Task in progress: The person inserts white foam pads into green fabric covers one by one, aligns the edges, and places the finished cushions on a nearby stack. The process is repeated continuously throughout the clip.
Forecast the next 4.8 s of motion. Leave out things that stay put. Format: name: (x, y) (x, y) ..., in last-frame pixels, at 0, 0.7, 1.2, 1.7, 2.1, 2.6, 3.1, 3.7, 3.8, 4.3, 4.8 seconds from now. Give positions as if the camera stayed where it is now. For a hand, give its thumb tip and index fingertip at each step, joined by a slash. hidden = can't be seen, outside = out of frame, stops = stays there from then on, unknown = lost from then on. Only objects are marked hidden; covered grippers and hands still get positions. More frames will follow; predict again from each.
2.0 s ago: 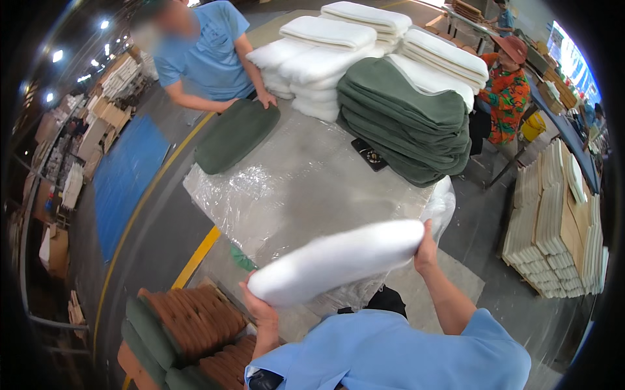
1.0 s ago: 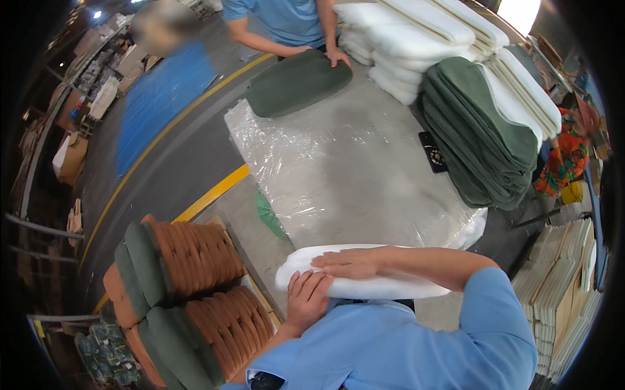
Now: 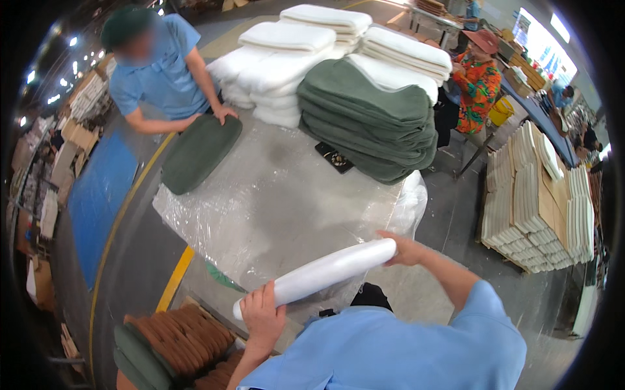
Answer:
white foam pad: (317, 275) (314, 276) (317, 268) (314, 276) (316, 275) (316, 275) (314, 278) (316, 291) (315, 289) (323, 285) (320, 283)
green fabric cover: (366, 90) (366, 90) (367, 92) (361, 89) (316, 106) (285, 185) (286, 195) stops
left hand: (282, 307)/(272, 283) (303, 282)/(285, 257) (300, 274)/(283, 259) (292, 300)/(279, 290) (289, 248)/(285, 238) (242, 258)/(242, 252) (239, 296)/(252, 294) (228, 298)/(242, 296) (231, 295)/(241, 291) (323, 301)/(311, 282) (311, 297)/(307, 283)
right hand: (383, 264)/(377, 231) (356, 254)/(360, 247) (366, 103)/(368, 97) (365, 88)/(364, 89) (377, 74)/(368, 70) (299, 123)/(296, 116) (350, 219)/(351, 226) (392, 244)/(383, 251) (393, 244)/(383, 252) (391, 246)/(382, 253) (351, 198)/(353, 205)

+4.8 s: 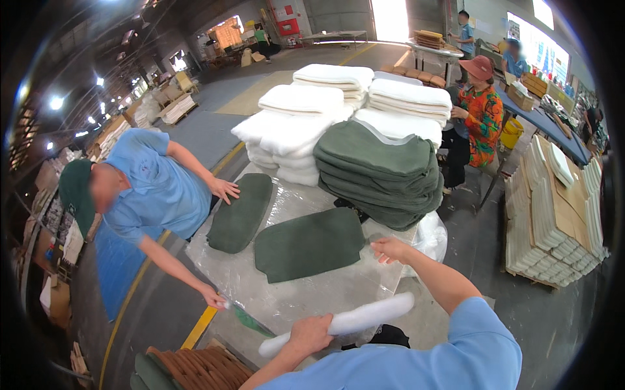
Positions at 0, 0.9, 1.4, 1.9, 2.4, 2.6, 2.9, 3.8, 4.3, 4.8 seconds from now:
white foam pad: (340, 323) (346, 334) stops
green fabric cover: (309, 245) (337, 270) (329, 275) (307, 296) (321, 285) (318, 289) (320, 282) (311, 287) (333, 286) (331, 295)
left hand: (331, 335)/(327, 323) (337, 345)/(339, 328) (348, 342)/(349, 323) (298, 310)/(282, 294) (292, 294)/(293, 302) (289, 293)/(288, 308) (292, 300)/(289, 314) (300, 304)/(297, 299) (295, 299)/(306, 286) (267, 319)/(274, 277)
right hand: (369, 246)/(372, 252) (356, 240)/(361, 233) (329, 257)/(328, 248) (365, 258)/(362, 253) (367, 258)/(370, 255) (365, 266)/(366, 262) (368, 258)/(369, 254) (372, 276)/(373, 270) (375, 272)/(375, 267) (375, 274)/(369, 266)

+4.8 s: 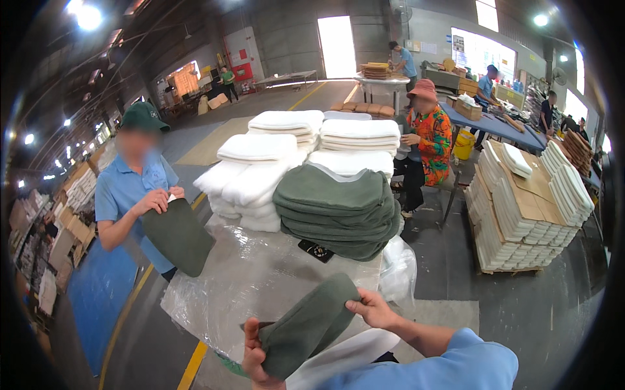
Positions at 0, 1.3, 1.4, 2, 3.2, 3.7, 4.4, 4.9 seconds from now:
green fabric cover: (308, 327) (328, 365) (331, 364) (305, 367) (313, 374) (312, 381) (308, 375) (305, 368)
left hand: (253, 357)/(252, 318) (272, 379)/(270, 374) (274, 378)/(275, 372) outside/(278, 386) outside/(270, 389) outside/(268, 387) unknown
right hand: (347, 303)/(339, 297) (278, 386)/(297, 389) (281, 388)/(298, 389) (260, 387)/(272, 387) (256, 375)/(254, 379) (258, 381)/(251, 387) (267, 374)/(253, 369) (337, 318)/(327, 306)

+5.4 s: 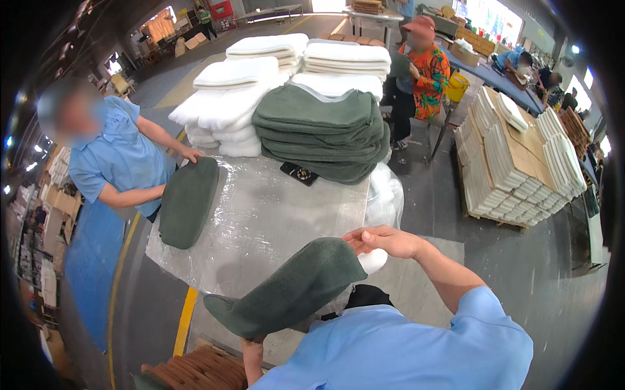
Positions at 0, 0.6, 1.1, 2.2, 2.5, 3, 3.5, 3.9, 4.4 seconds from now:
white foam pad: (371, 260) (381, 252) (360, 266) (356, 283) stops
green fabric cover: (288, 292) (295, 301) (291, 297) (295, 310) (308, 318) (339, 324) (319, 329) (321, 326) (317, 322)
right hand: (360, 235)/(343, 238) (349, 285)/(346, 264) (354, 286)/(350, 260) (357, 301)/(350, 289) (358, 317)/(351, 307) (367, 320)/(358, 305) (351, 319)/(333, 322) (353, 319)/(354, 318) (361, 327)/(352, 320)

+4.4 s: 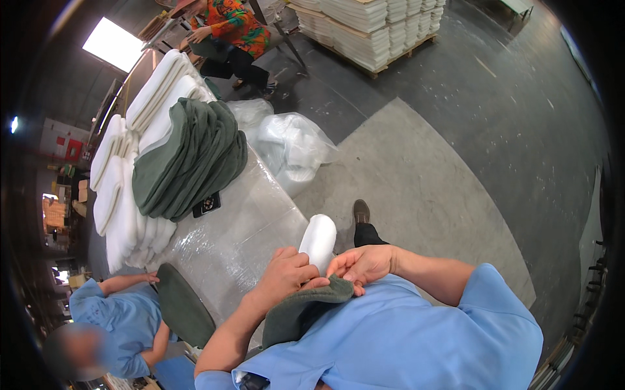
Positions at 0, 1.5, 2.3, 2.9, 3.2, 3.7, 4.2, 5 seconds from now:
white foam pad: (317, 244) (317, 244) (317, 244) (317, 244) (317, 244) (319, 234) (325, 234) (316, 221)
green fabric cover: (301, 311) (293, 319) (293, 311) (296, 307) (294, 303) (298, 298) (293, 276) (301, 256)
left hand: (327, 284)/(311, 281) (328, 296)/(319, 288) (336, 274)/(328, 275) (335, 274)/(328, 271) (336, 275)/(321, 273) (340, 283)/(319, 277) (335, 259)/(325, 247) (325, 226)/(324, 223)
right hand: (344, 279)/(329, 281) (325, 300)/(306, 291) (331, 286)/(330, 275) (332, 292)/(324, 290) (331, 286)/(333, 285) (335, 278)/(335, 269) (331, 260)/(325, 251) (325, 233)/(324, 230)

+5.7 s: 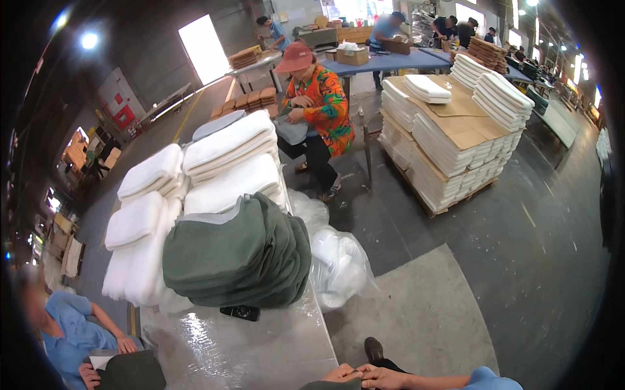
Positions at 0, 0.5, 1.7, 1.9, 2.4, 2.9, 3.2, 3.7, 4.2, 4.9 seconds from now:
white foam pad: hidden hidden hidden hidden hidden (338, 365) (337, 365) (336, 362) (292, 374) (226, 383)
green fabric cover: (332, 386) (334, 387) (358, 387) outside outside outside outside outside outside (282, 380)
left hand: (359, 372)/(357, 373) (353, 368)/(353, 369) (370, 358)/(361, 366) (365, 357)/(356, 364) (352, 354)/(344, 363) (331, 371)/(329, 378) (315, 389)/outside outside outside outside
right hand: (360, 385)/(350, 381) (354, 377)/(354, 380) (367, 356)/(358, 366) (361, 356)/(353, 368) (353, 350)/(345, 361) (352, 348)/(335, 363) (348, 355)/(336, 366) (344, 361)/(337, 365) outside outside/(290, 366)

